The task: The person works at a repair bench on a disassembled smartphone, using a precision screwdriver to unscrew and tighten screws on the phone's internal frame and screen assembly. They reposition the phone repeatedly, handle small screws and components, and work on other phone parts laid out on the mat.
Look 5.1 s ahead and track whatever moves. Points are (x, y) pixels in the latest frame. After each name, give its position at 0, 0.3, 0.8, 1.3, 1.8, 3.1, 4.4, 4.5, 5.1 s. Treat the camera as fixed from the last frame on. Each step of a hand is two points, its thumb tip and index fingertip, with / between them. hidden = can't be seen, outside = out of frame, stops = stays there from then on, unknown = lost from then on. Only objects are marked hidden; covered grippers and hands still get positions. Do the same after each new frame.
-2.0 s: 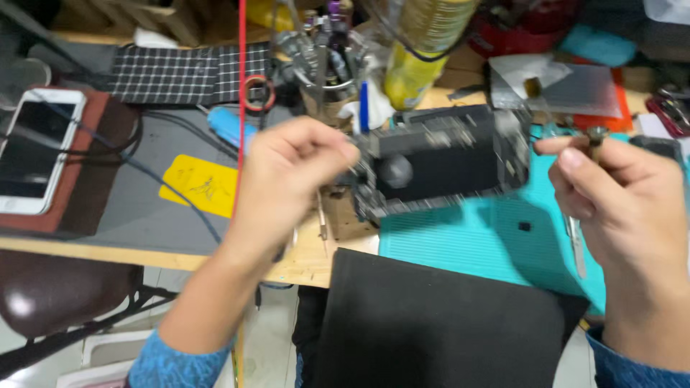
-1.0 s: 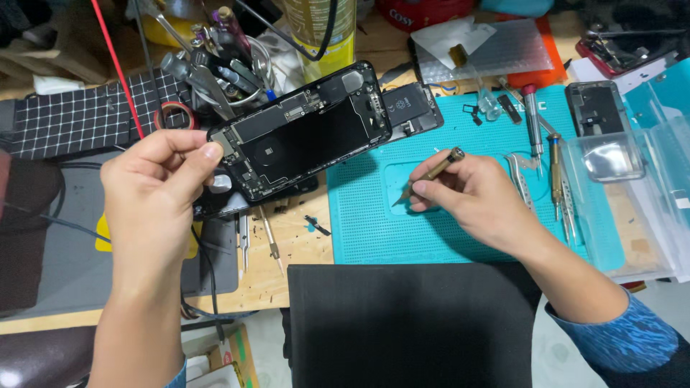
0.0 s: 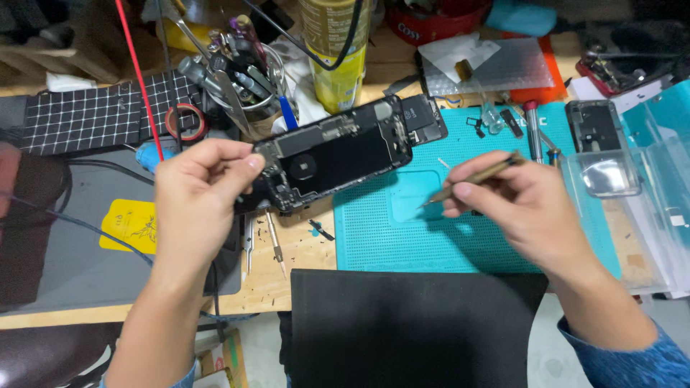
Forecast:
opened black phone chassis with logic board: (332, 154) (395, 204) (421, 225) (448, 209) (448, 209) (448, 209) (451, 242) (454, 245) (466, 263)
brass precision screwdriver: (472, 179) (558, 196) (555, 196) (539, 179) (537, 184) (540, 204) (431, 231) (434, 235) (441, 256)
left hand: (259, 161)/(257, 156) (331, 195)/(330, 194) (357, 208)/(350, 209) (429, 226)/(422, 194) (437, 215)/(428, 198) (440, 217)/(435, 210) (400, 276)/(391, 200) (404, 280)/(394, 202) (413, 296)/(405, 219)
right hand: (463, 189)/(456, 181) (544, 211)/(539, 199) (546, 210)/(539, 199) (528, 196)/(525, 186) (525, 201)/(521, 192) (517, 216)/(515, 197) (426, 243)/(419, 203) (430, 246)/(423, 207) (437, 265)/(427, 229)

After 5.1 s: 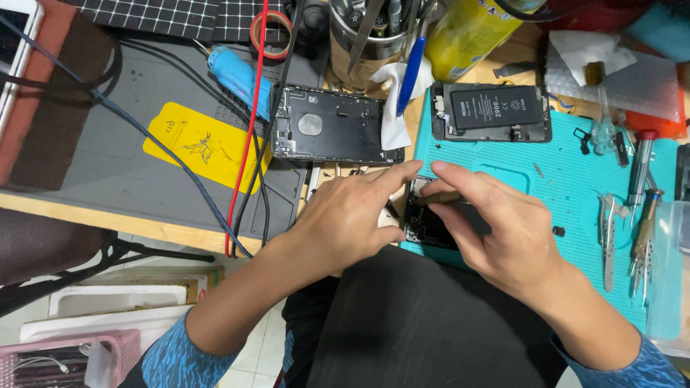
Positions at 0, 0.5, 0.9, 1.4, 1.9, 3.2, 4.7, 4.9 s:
opened black phone chassis with logic board: (461, 217) (464, 242) (460, 262) (456, 284) (457, 295) (473, 317) (523, 365) outside
brass precision screwdriver: (442, 197) (439, 224) (444, 248) (438, 274) (432, 289) (569, 278) (676, 306) (685, 316)
left hand: (400, 235)/(416, 158) (398, 257)/(417, 179) (401, 276)/(417, 200) (395, 297)/(412, 221) (393, 307)/(411, 232) (384, 284)/(402, 270) (442, 357)/(483, 289) (440, 372)/(486, 310)
right hand: (434, 209)/(439, 163) (435, 237)/(440, 190) (437, 252)/(433, 214) (440, 276)/(437, 249) (436, 294)/(432, 267) (554, 280)/(566, 261) (658, 306)/(673, 302) (662, 312)/(681, 312)

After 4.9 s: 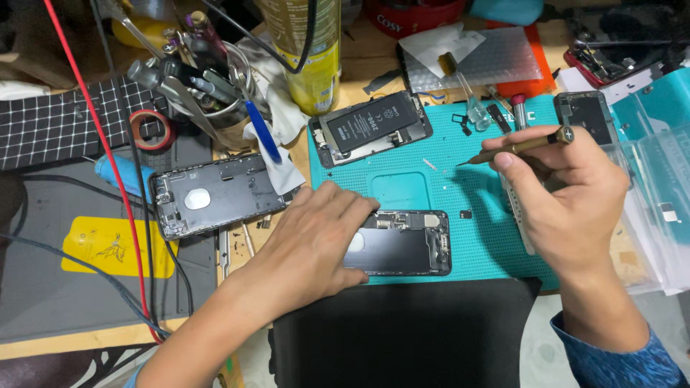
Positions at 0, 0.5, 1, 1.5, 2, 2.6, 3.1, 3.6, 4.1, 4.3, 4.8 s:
opened black phone chassis with logic board: (388, 244) (364, 268) stops
brass precision screwdriver: (516, 149) (532, 144) (541, 155) (502, 171) (520, 186) (525, 195) (485, 193) (464, 207) (473, 204) (483, 203) (427, 222)
left hand: (360, 279)/(372, 208) (338, 201)/(336, 165) (384, 170)/(382, 120) (413, 168)/(422, 164) (400, 186)/(405, 186) (438, 251)/(433, 232) (354, 241)/(343, 234) (365, 237)/(349, 235) (365, 227)/(350, 227) (367, 216)/(356, 212) (347, 260)/(344, 237)
right hand: (502, 154)/(513, 147) (517, 146)/(530, 135) (527, 156)/(539, 147) (491, 175)/(501, 163) (509, 189)/(520, 177) (512, 197)/(524, 184) (474, 198)/(481, 185) (453, 214)/(460, 202) (465, 208)/(473, 195) (476, 209)/(485, 194) (429, 230)/(437, 214)

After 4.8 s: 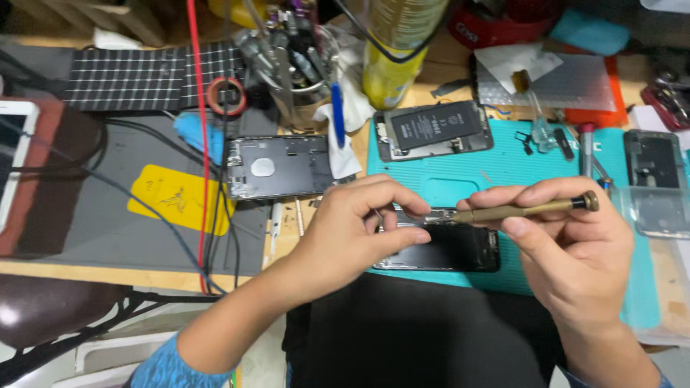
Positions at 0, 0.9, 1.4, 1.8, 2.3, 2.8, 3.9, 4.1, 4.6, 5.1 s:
opened black phone chassis with logic board: (438, 241) (438, 241) (438, 241) (438, 241) (438, 241) (431, 246) (439, 256) (440, 257) stops
brass precision screwdriver: (512, 212) (502, 236) (504, 242) (501, 250) (482, 255) (412, 267) (386, 278) (383, 279) (385, 267) (381, 266)
left hand: (422, 236)/(421, 214) (404, 252)/(397, 245) (400, 251)/(393, 247) (397, 252)/(390, 247) (366, 245)/(371, 205) (337, 259)/(370, 219) (346, 260)/(371, 221) (347, 260)/(372, 219) (347, 253)/(376, 210) (353, 246)/(379, 204)
right hand: (512, 221)/(527, 206) (502, 248)/(520, 228) (498, 254)/(517, 233) (495, 261)/(513, 240) (468, 264)/(483, 244) (409, 275)/(408, 236) (395, 291)/(384, 258) (394, 298)/(377, 265) (389, 281)/(374, 239) (393, 280)/(374, 245)

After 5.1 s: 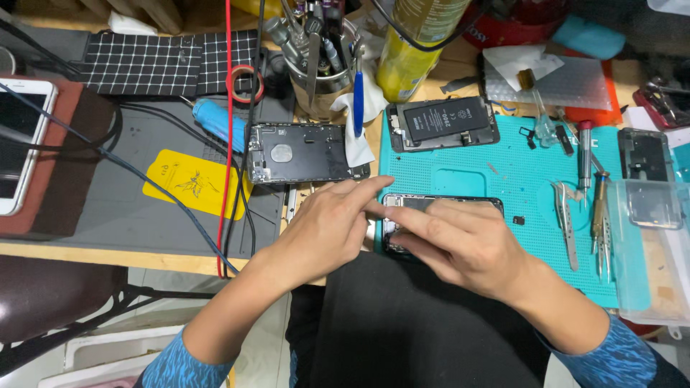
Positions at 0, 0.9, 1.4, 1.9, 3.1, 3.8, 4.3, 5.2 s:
opened black phone chassis with logic board: (443, 223) (448, 219) (450, 215) (454, 212) (468, 202) stops
brass precision screwdriver: (390, 226) (490, 187) (555, 161) (594, 171) (554, 167) (546, 159) (456, 85) (462, 115)
brass screwdriver with blue band: (598, 212) (598, 212) (598, 212) (598, 212) (598, 212) (598, 212) (598, 212) (621, 163)
left hand: (361, 215)/(386, 177) (362, 246)/(385, 183) (401, 237)/(413, 186) (424, 246)/(466, 179) (429, 145)/(433, 124) (505, 180)/(522, 127) (465, 104)/(465, 101) (481, 123)/(479, 118)
right hand: (399, 240)/(386, 206) (408, 249)/(387, 219) (538, 166)/(547, 146) (588, 173)/(599, 158) (548, 173)/(558, 161) (538, 167)/(551, 153) (591, 180)/(616, 177) (580, 202)/(598, 198)

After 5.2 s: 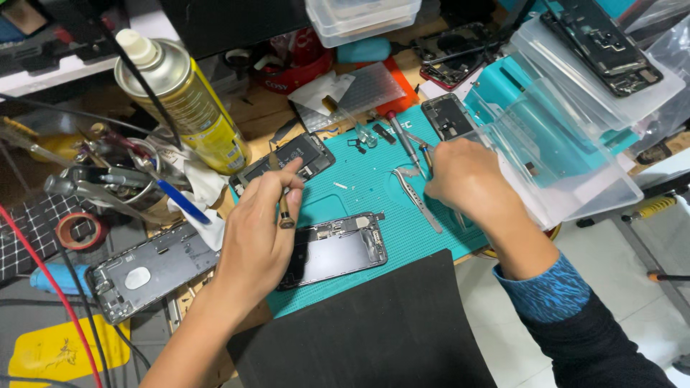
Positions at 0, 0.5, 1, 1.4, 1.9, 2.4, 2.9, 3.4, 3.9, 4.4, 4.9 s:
brass precision screwdriver: (280, 192) (283, 210) (286, 187) (281, 170) (268, 185) (271, 206) (271, 267) (266, 280) (274, 280) (278, 278) (278, 273)
brass screwdriver with blue band: (428, 157) (446, 123) (525, 78) (497, 91) (409, 157) (387, 168) (274, 220) (271, 231) (263, 262) (267, 266) (266, 269)
left hand: (298, 190)/(296, 185) (300, 194)/(298, 186) (313, 179)/(307, 176) (298, 172)/(292, 189) (277, 184)/(283, 177) (296, 217)/(289, 197) (300, 256)/(285, 239) (293, 260)/(279, 255) (294, 261)/(281, 258) (292, 259)/(282, 257) (296, 261)/(280, 250)
right hand: (439, 185)/(449, 175) (434, 147)/(448, 147) (494, 99)/(499, 81) (474, 109)/(476, 98) (406, 177)/(406, 165) (398, 182)/(399, 166) (337, 193)/(331, 181) (340, 207)/(339, 185) (338, 237)/(337, 213) (335, 241)/(333, 217) (332, 241)/(330, 217)

